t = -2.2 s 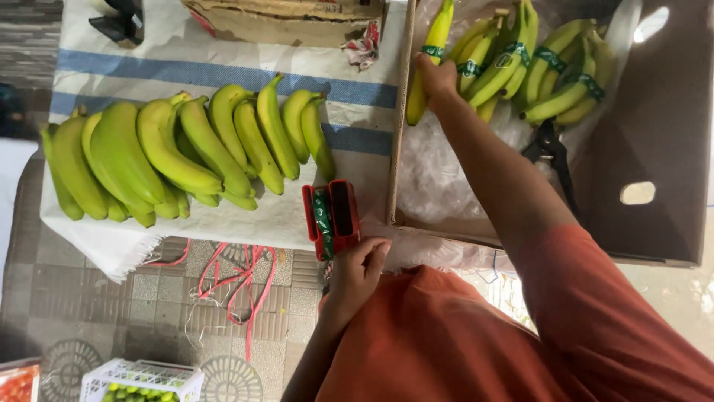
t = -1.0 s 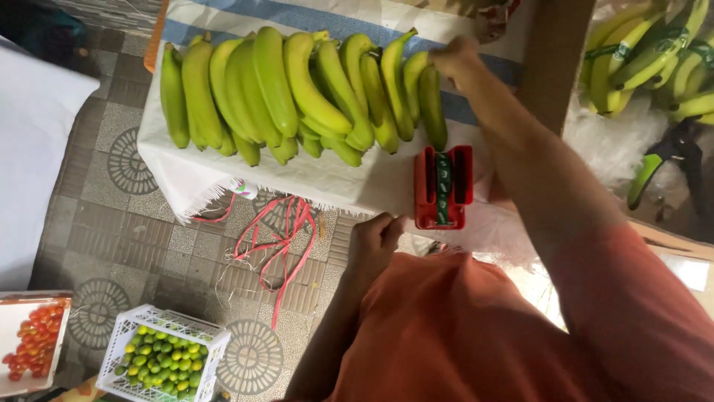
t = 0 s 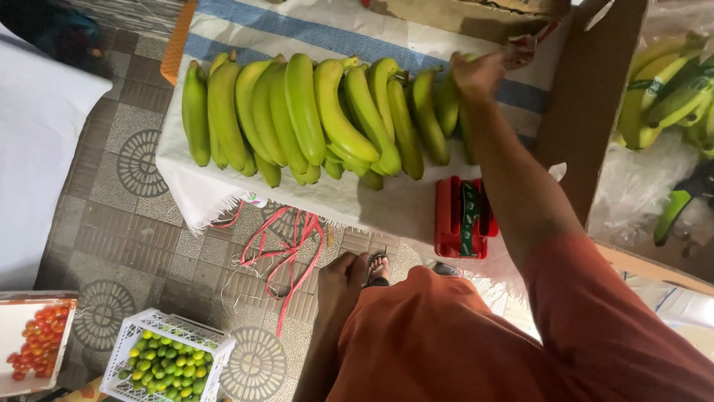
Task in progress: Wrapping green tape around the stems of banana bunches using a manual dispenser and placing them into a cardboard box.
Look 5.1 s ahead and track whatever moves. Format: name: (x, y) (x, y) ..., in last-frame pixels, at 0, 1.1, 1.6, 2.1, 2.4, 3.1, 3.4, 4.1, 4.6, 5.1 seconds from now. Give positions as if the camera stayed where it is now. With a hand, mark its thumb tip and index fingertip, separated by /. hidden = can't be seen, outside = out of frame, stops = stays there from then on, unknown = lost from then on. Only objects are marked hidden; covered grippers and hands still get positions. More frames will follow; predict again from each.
green banana bunch with oval sticker: (456, 108) (428, 241) (442, 259) (481, 296) (489, 316) (501, 312) (534, 303) (508, 232) (508, 275) (502, 329)
red tape dispenser with green tape: (464, 217) (464, 217) (464, 217) (464, 217) (464, 217) (470, 219) (467, 215) (480, 175) stops
left hand: (363, 257)/(354, 277) (418, 290)/(421, 251) (466, 300)/(446, 246) (474, 294)/(470, 260) (506, 319)/(476, 274) (475, 283)/(472, 272) (454, 273)/(439, 259) (468, 221)/(462, 205) (465, 216)/(461, 202) (463, 227)/(457, 212)
right hand: (456, 53)/(487, 58) (481, 199)/(440, 175) (464, 241)/(465, 216) (469, 319)/(479, 261) (515, 316)/(487, 267) (501, 321)/(487, 291) (530, 316)/(519, 283) (505, 230)/(486, 226) (511, 285)/(486, 263) (509, 345)/(482, 315)

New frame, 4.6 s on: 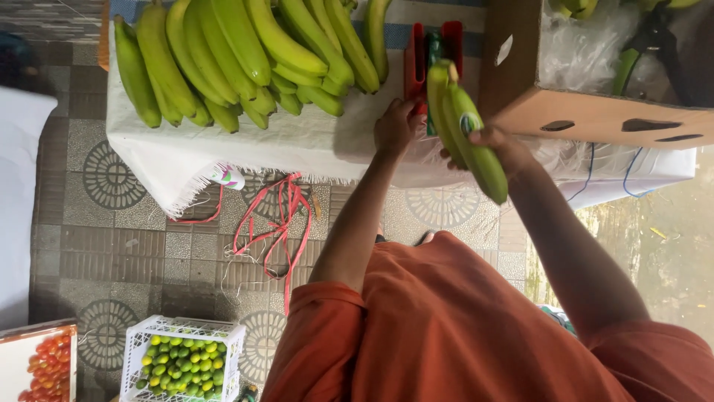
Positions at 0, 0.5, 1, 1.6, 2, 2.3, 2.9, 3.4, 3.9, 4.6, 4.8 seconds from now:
green banana bunch with oval sticker: (465, 131) (471, 184) (455, 184) (489, 179) (473, 164) (454, 133) (440, 115) (439, 114) (429, 111) stops
left hand: (425, 112)/(420, 101) (425, 121)/(417, 108) (425, 174)/(424, 173) (427, 164)/(424, 168) (430, 144)/(428, 150) (433, 139)/(432, 144) (434, 137)/(432, 146) (435, 138)/(434, 147) (433, 141)/(435, 149) (423, 147)/(424, 151) (429, 131)/(430, 134)
right hand: (466, 132)/(445, 131) (475, 187)/(450, 178) (456, 188)/(436, 179) (482, 191)/(474, 162) (459, 176)/(468, 151) (442, 138)/(438, 135) (433, 119)/(427, 119) (439, 117)/(428, 118) (439, 108)/(422, 123) stops

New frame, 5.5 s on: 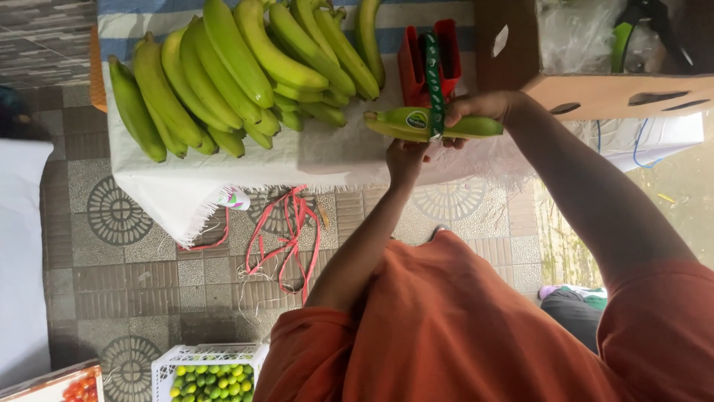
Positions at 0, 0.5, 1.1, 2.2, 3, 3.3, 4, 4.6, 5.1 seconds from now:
green banana bunch with oval sticker: (434, 124) (445, 158) (444, 196) (451, 195) (479, 197) (508, 179) (605, 100) (580, 98) (534, 108)
left hand: (432, 138)/(424, 136) (394, 134)/(396, 125) (446, 100)/(442, 108) (462, 120)/(465, 112) (514, 143)/(522, 121) (493, 125)/(529, 132) (526, 126)/(506, 128) (521, 144)/(501, 153) (517, 141)/(499, 148)
right hand: (443, 124)/(428, 131) (454, 164)/(442, 168) (454, 202)/(443, 206) (471, 227)/(457, 167) (516, 244)/(559, 162) (542, 243)/(600, 121) (651, 147)/(587, 96) (615, 142)/(560, 104) (554, 148)/(522, 108)

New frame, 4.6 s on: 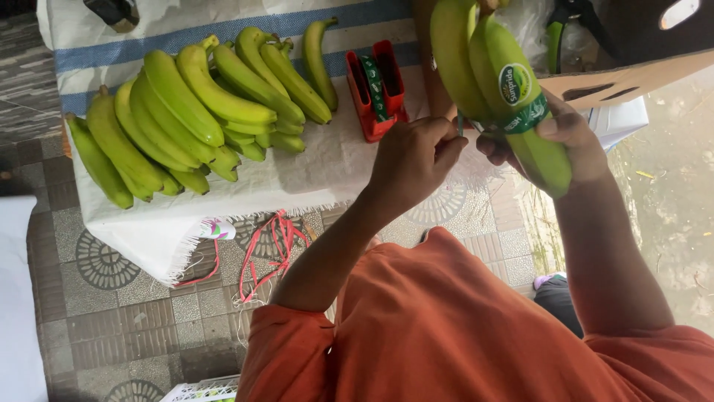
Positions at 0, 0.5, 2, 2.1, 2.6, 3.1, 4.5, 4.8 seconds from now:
green banana bunch with oval sticker: (502, 92) (469, 105) (447, 63) (437, 49) outside outside outside outside
left hand: (464, 141)/(446, 152) (462, 138)/(448, 147) (419, 146)/(411, 94) (431, 143)/(414, 85) (481, 44)/(448, 8) outside outside (495, 134)/(485, 139)
right hand: (537, 131)/(488, 99) (491, 141)/(461, 106) (424, 110)/(474, 62) (428, 99)/(477, 60) (502, 31)/(504, 8) outside outside (457, 30)/(444, 31)

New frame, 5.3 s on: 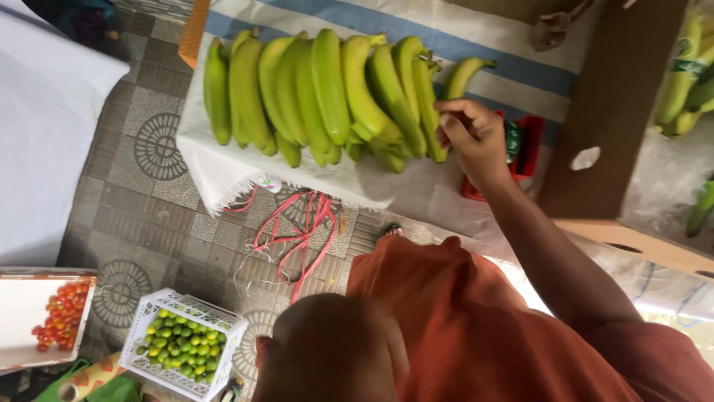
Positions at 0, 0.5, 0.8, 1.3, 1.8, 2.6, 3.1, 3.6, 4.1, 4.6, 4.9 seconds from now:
pair of green bananas: (321, 92) (319, 79) (321, 75) (295, 54) (454, 143) (551, 261) (528, 189) (506, 178) (508, 199) (502, 276) (522, 273)
left hand: (414, 234)/(400, 227) (343, 108)/(294, 76) (356, 100)/(304, 71) (267, 85)/(301, 48) (414, 155)/(430, 123) (496, 230)/(502, 228) (492, 199)/(486, 180) (480, 199)/(480, 188) (469, 193)/(471, 189) (479, 188)/(481, 174) (467, 230)/(470, 252)
right hand: (445, 118)/(437, 108) (363, 141)/(373, 91) (361, 137)/(367, 87) (363, 114)/(373, 76) (470, 167)/(466, 147) (581, 286)/(532, 268) (534, 213)/(527, 204) (516, 193)/(501, 189) (522, 216)/(505, 210) (522, 296)/(494, 282) (554, 300)/(504, 278)

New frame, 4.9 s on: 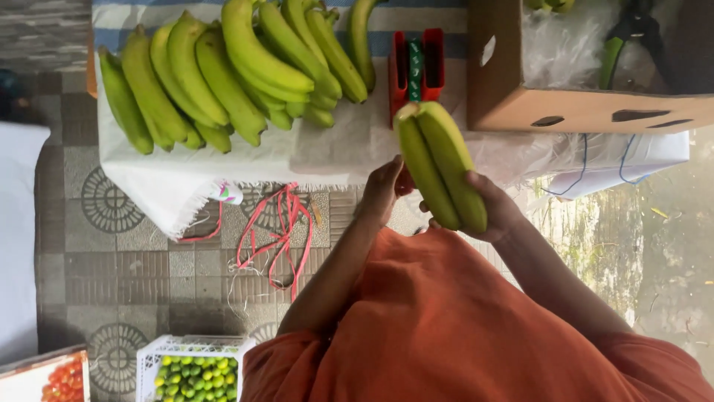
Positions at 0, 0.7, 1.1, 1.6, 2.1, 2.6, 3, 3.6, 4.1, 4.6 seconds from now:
pair of green bananas: (441, 165) (438, 174) (468, 167) (452, 154) (421, 128) (424, 122) (429, 126) (426, 130) (427, 160) (432, 192)
left hand: (399, 157)/(410, 178) (427, 186)/(424, 190) (429, 187)/(427, 196) (426, 153)/(423, 162) (429, 169)/(428, 183) (405, 204)/(402, 211) (414, 144)/(408, 149) (406, 114)/(409, 110) (417, 127)/(411, 111) (415, 116)/(418, 125)
right hand: (468, 175)/(428, 177) (463, 182)/(427, 186) (486, 176)/(461, 178) (459, 147)/(449, 162) (430, 103)/(426, 131) (433, 101)/(425, 130) (439, 102)/(425, 136) (438, 106)/(420, 146) (434, 134)/(425, 172) (434, 170)/(430, 204)

